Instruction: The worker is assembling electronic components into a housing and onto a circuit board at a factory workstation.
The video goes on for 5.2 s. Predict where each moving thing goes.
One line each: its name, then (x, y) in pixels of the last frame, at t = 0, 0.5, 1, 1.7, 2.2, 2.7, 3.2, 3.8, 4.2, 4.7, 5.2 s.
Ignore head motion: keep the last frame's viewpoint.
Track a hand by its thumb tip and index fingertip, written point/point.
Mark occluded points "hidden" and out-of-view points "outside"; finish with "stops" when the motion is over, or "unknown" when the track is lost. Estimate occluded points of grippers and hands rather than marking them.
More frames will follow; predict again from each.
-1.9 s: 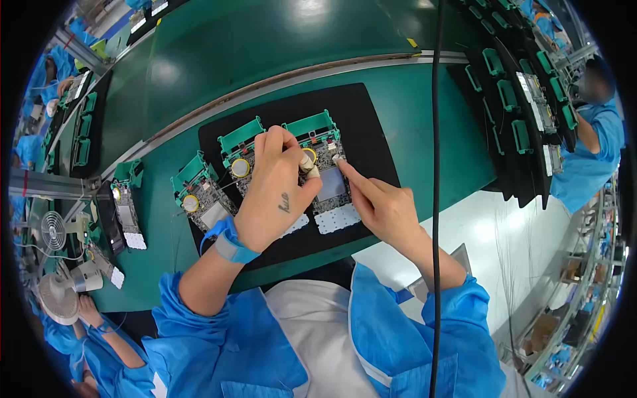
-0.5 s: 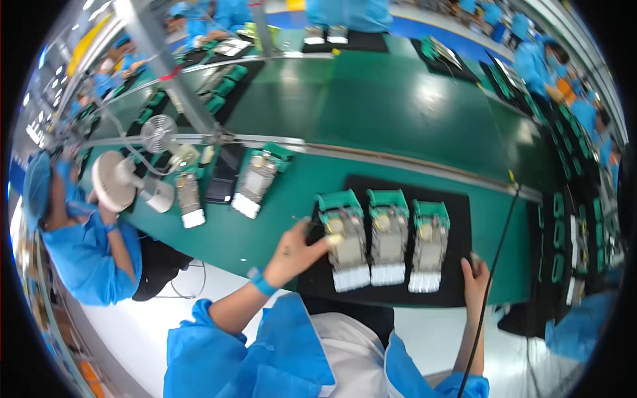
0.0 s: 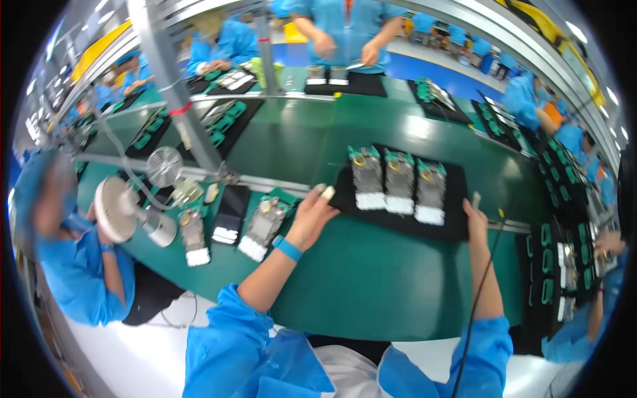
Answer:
black foam tray: (400, 194) (379, 131) stops
black foam tray: hidden (563, 266) (556, 283) (521, 303) (520, 282) (518, 280) (391, 280) (383, 277) stops
circuit board with green housing: (367, 179) (348, 111) stops
circuit board with green housing: (399, 182) (372, 117) stops
circuit board with green housing: (431, 192) (393, 128) stops
circuit board with green housing: hidden hidden (567, 256) (537, 273) (534, 249) (523, 246) (365, 265) (371, 269) (370, 272) (360, 273) (363, 279)
circuit board with green housing: hidden hidden (569, 280) (537, 301) (532, 275) (530, 275) (404, 263) stops
circuit board with green housing: hidden hidden (565, 315) (533, 341) (531, 318) (536, 315) (439, 265) stops
metal tweezers with padded end: (476, 202) (454, 201) hidden hidden (525, 368) (534, 356) (464, 277) (399, 264) (390, 270) (379, 267) (384, 267)
stack of loaded black trays: (549, 279) (549, 279) (536, 289) (500, 309) (494, 283) stops
left hand: (327, 193)/(329, 184) (318, 207)/(314, 193) (346, 218)/(346, 209) (346, 223)/(345, 214) (440, 227)/(441, 222) (489, 229)/(490, 214) (300, 311)/(303, 301) (347, 267)/(357, 258) (348, 275)/(357, 265) (351, 271)/(354, 261) (343, 268)/(354, 254)
right hand: (465, 199)/(462, 208) (453, 206)/(455, 203) (530, 339)/(529, 335) (493, 357)/(492, 350) (530, 360)/(521, 357) (528, 346)/(539, 340) (457, 281)/(470, 269) (393, 273)/(398, 261) (380, 270)/(387, 262) (373, 265)/(366, 277) (375, 268)/(366, 270)

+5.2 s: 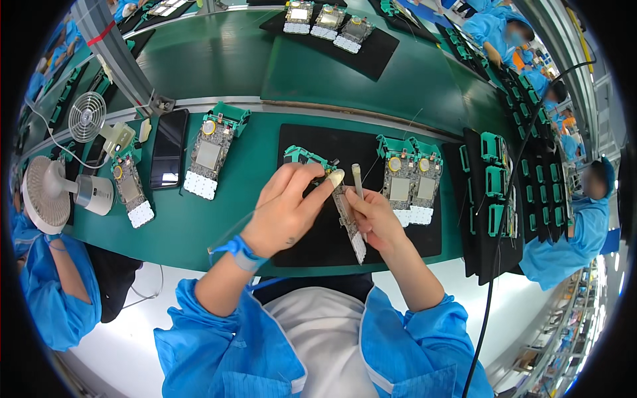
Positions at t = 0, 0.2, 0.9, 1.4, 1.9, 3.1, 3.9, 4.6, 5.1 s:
circuit board with green housing: (338, 204) (335, 213) (325, 218) (333, 201) (334, 199) (338, 202) (334, 210) stops
metal tweezers with padded end: (358, 186) (360, 189) (358, 194) (338, 208) (312, 218) (366, 195) (331, 212) (342, 208) (338, 217)
left hand: (312, 193)/(328, 173) (297, 214)/(316, 202) (295, 234)/(305, 227) (310, 210)/(313, 198) (300, 202)/(308, 191) (317, 210)/(320, 194) (311, 220)/(312, 206) (314, 226)/(315, 209) (314, 226)/(314, 209)
right hand: (348, 188)/(336, 192) (344, 195)/(337, 194) (335, 205)/(331, 203) (327, 213)/(332, 196) (306, 225)/(313, 212) (356, 196)/(357, 185) (335, 214)/(334, 204) (352, 229)/(345, 205) (351, 235)/(339, 214)

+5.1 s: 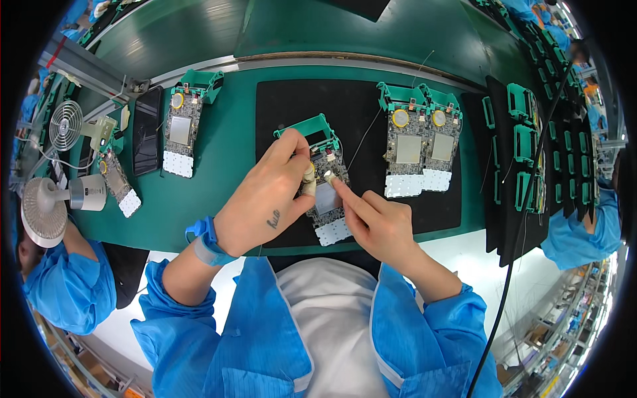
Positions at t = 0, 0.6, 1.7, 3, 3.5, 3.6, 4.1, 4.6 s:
circuit board with green housing: (322, 182) (320, 178) (299, 145) stops
circuit board with green housing: (406, 140) (406, 140) (374, 155) (378, 155) (380, 155) (379, 155) (375, 154) (380, 151)
metal tweezers with padded end: (334, 183) (324, 180) (400, 161) (382, 150) (399, 148) (395, 152) (380, 154) (397, 154)
left hand: (304, 197)/(300, 177) (298, 187)/(296, 165) (351, 175)/(348, 150) (354, 155)/(358, 139) (356, 157)/(360, 140) (355, 158)/(358, 141) (357, 158)/(356, 144) (362, 159)/(372, 137)
right hand: (352, 204)/(334, 180) (343, 203)/(334, 180) (389, 166)/(404, 148) (377, 153)/(381, 142) (400, 155)/(397, 137) (398, 163)/(394, 143) (390, 180)/(384, 151) (404, 168)/(407, 150)

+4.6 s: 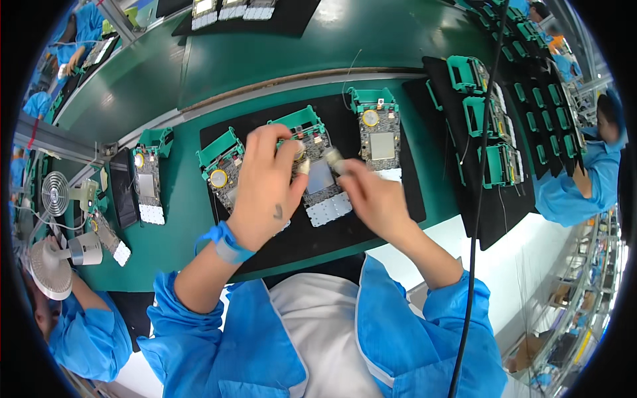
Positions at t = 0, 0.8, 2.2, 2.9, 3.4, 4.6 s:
black foam tray: (312, 179) (312, 179) (312, 179) (312, 179) (312, 179) (260, 59)
circuit board with green housing: (231, 179) (231, 179) (231, 179) (231, 179) (231, 179) (189, 83)
circuit board with green housing: (316, 167) (291, 159) (291, 159) (291, 159) (291, 159) (235, 42)
circuit board with green housing: (379, 137) (382, 179) (368, 173) (373, 174) (375, 174) (314, 31)
metal tweezers with padded end: (338, 164) (385, 144) (370, 161) (380, 164) (367, 173) (427, 124)
left hand: (302, 178)/(304, 156) (356, 157)/(369, 140) (348, 174)/(351, 159) (346, 176)/(346, 161) (349, 178)/(347, 160) (181, 94)/(179, 83)
right hand: (350, 176)/(348, 158) (384, 151)/(377, 162) (366, 168)/(369, 161) (390, 188)/(383, 160) (379, 198)/(371, 171) (419, 124)/(420, 118)

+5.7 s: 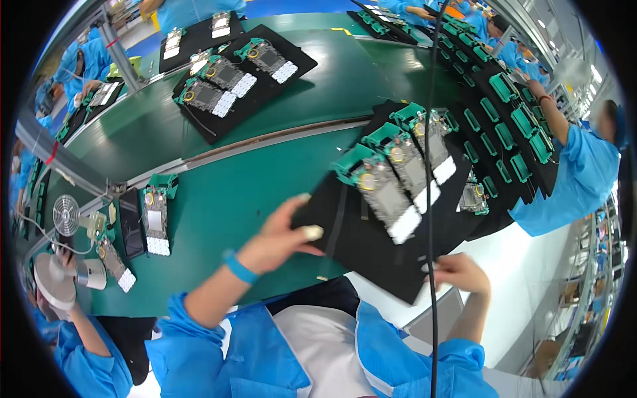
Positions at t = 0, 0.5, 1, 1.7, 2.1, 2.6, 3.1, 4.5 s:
black foam tray: (383, 204) (285, 222) stops
circuit board with green housing: (380, 194) (246, 208) (251, 213) (240, 227) (242, 227) (246, 226) (247, 226) (254, 227)
circuit board with green housing: (405, 167) (279, 189) stops
circuit board with green housing: (428, 142) (341, 180) stops
metal tweezers with padded end: hidden (280, 221) (285, 210) (278, 209) (259, 221) (258, 215) (264, 218) (265, 219)
left hand: (319, 233)/(313, 201) (197, 218)/(187, 199) (252, 234)/(241, 214) (237, 230)/(233, 218) (239, 228)/(235, 214) (240, 233)/(236, 217) stops
right hand: (428, 278)/(432, 278) (282, 232)/(277, 221) (281, 215)/(282, 201) (266, 226)/(271, 210) (258, 224)/(256, 214) (256, 221)/(259, 212) (281, 236)/(262, 215) (284, 238)/(262, 216)

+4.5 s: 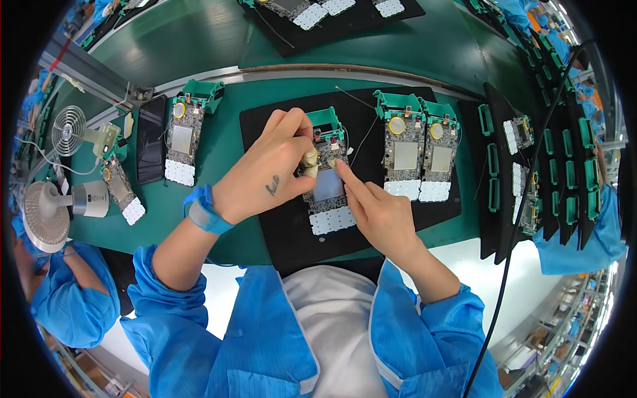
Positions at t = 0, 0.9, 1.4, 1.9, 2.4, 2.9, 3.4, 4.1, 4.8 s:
circuit board with green housing: (326, 174) (314, 151) (281, 138) stops
circuit board with green housing: (403, 146) (376, 148) (387, 172) (384, 179) (370, 178) (370, 178) (368, 177) (362, 171) (342, 142)
circuit board with green housing: (440, 152) (440, 152) (440, 152) (440, 152) (440, 152) (440, 152) (440, 152) (434, 151) (426, 176)
metal tweezers with padded end: (339, 166) (389, 169) (391, 153) (402, 155) (364, 172) (381, 170) (373, 171) (453, 150) (436, 154)
left hand: (302, 179)/(301, 160) (327, 194)/(338, 171) (344, 157)/(355, 140) (345, 158)/(346, 141) (338, 173)/(344, 160) (342, 180)/(344, 162) (341, 181)/(338, 165) (362, 202)/(379, 184) (403, 162)/(417, 146)
right hand: (353, 194)/(339, 163) (383, 160)/(397, 154) (386, 156)/(373, 170) (389, 160)/(377, 167) (368, 176)/(367, 163) (380, 170)/(380, 152) (382, 198)/(374, 169) (446, 156)/(454, 151) (429, 160)/(418, 170)

